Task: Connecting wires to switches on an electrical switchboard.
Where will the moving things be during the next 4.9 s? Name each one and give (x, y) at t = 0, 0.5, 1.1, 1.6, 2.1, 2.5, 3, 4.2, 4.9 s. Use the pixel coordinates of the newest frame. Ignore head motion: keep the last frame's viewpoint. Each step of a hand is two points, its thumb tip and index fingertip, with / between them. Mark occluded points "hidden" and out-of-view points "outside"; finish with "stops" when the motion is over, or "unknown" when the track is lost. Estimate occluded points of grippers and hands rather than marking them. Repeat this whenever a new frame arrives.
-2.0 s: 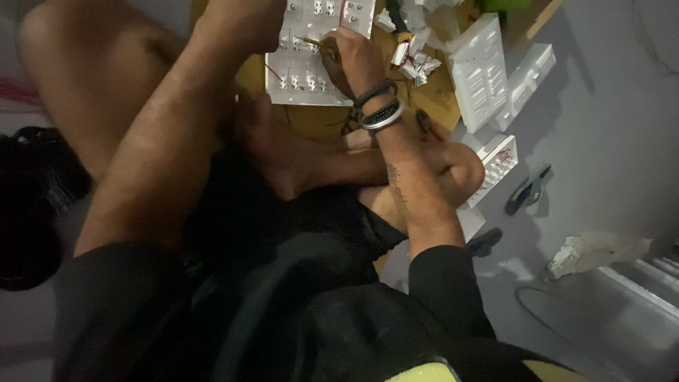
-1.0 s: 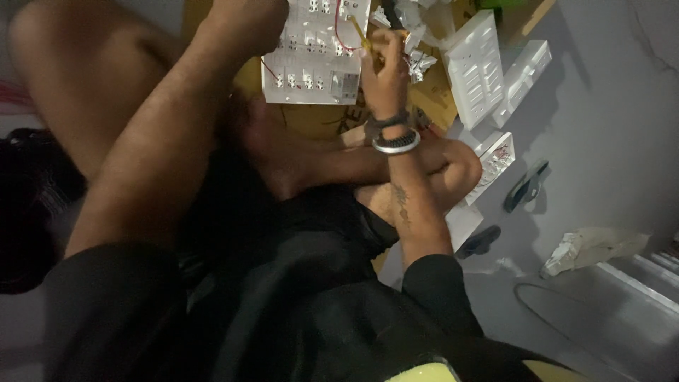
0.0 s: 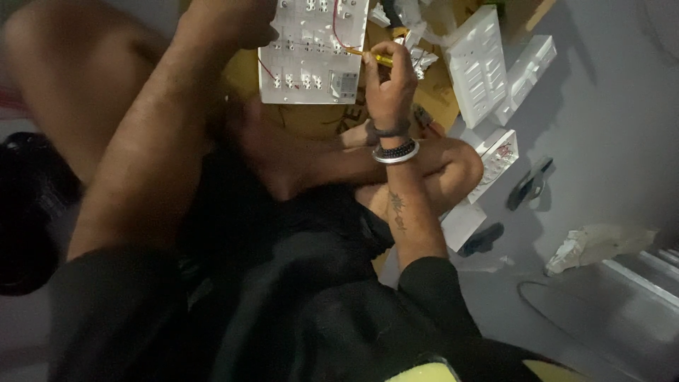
yellow screwdriver: (375, 57) (372, 57) (361, 51) (358, 53) (368, 53) (368, 57) (371, 60) (395, 35) (395, 35)
left hand: (275, 36)/(261, 15) (278, 32)/(268, 6) (274, 31)/(267, 9) (275, 34)/(265, 20) (277, 36)/(266, 16) (274, 34)/(261, 17) (275, 36)/(263, 16) (255, 30)/(255, 20) (259, 28)/(259, 21)
right hand: (369, 53)/(378, 48) (367, 54)/(375, 45) (353, 47)/(362, 33) (355, 50)/(365, 31) (357, 49)/(370, 37) (360, 49)/(368, 32) (360, 51)/(372, 33) (340, 54)/(336, 46) (338, 46)/(337, 37)

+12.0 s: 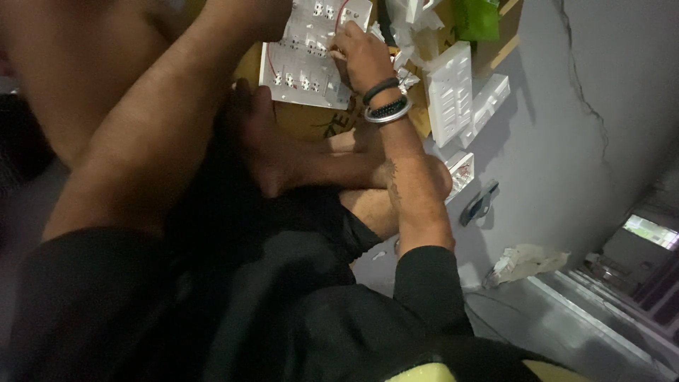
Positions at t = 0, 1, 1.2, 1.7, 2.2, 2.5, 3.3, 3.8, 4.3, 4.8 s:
white switchboard panel: hidden (316, 51) (308, 57) (306, 71) (309, 68) (309, 66) (306, 67) stops
long red wire: (341, 13) (338, 30) (329, 32) (351, 72) (355, 74) (363, 63) stops
right hand: (334, 49)/(336, 41) (355, 69)/(362, 61) (345, 68)/(351, 59) (376, 67)/(381, 68) (354, 73)/(357, 71) (339, 80)/(336, 74) (338, 74)/(336, 70) stops

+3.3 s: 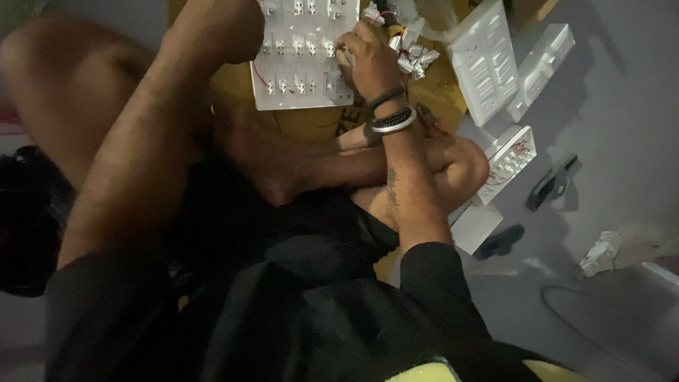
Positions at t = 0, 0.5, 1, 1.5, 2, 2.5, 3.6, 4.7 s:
yellow screwdriver: (393, 18) (393, 18) (393, 18) (393, 18) (393, 18) hidden (373, 46) (370, 46)
left hand: (239, 31)/(242, 35) (243, 36)/(241, 39) (249, 45)/(248, 38) (252, 39)/(247, 36) (256, 30)/(248, 32) (251, 31)/(245, 31) (262, 37)/(256, 27) (259, 49)/(257, 41)
right hand: (344, 47)/(340, 43) (339, 50)/(339, 44) (339, 46)/(339, 42) (341, 47)/(339, 43) (344, 46)/(345, 42) (388, 35)/(384, 25) (363, 44)/(375, 24) (365, 39)/(380, 8)

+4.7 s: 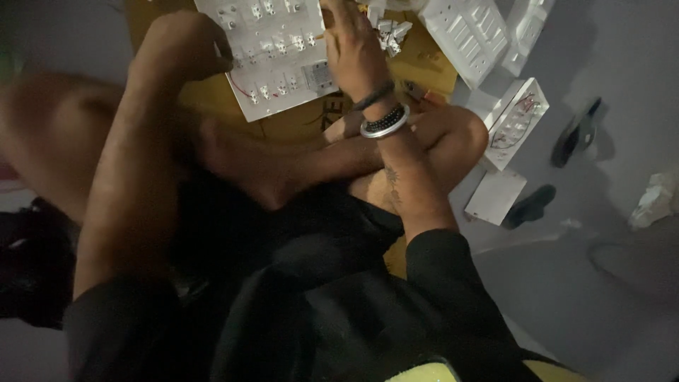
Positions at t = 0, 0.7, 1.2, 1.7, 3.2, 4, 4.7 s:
yellow screwdriver: (330, 33) (331, 30) (334, 32) (331, 39) (337, 64) stops
right hand: (325, 26)/outside (323, 25)/outside (325, 30)/outside (323, 39)/(324, 11) (331, 61)/(332, 48) stops

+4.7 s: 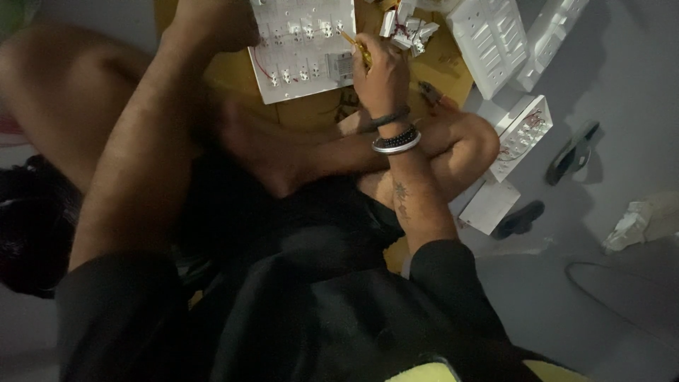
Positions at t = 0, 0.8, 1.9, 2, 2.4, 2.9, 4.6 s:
yellow screwdriver: (363, 51) (361, 50) (356, 21) (346, 22) (335, 27) (334, 27) (338, 15)
right hand: (357, 46)/(358, 38) (358, 46)/(358, 37) (343, 30)/(352, 9) (339, 29)/(342, 10) (343, 27)/(341, 21) (346, 32)/(341, 21) (340, 24)/(342, 9)

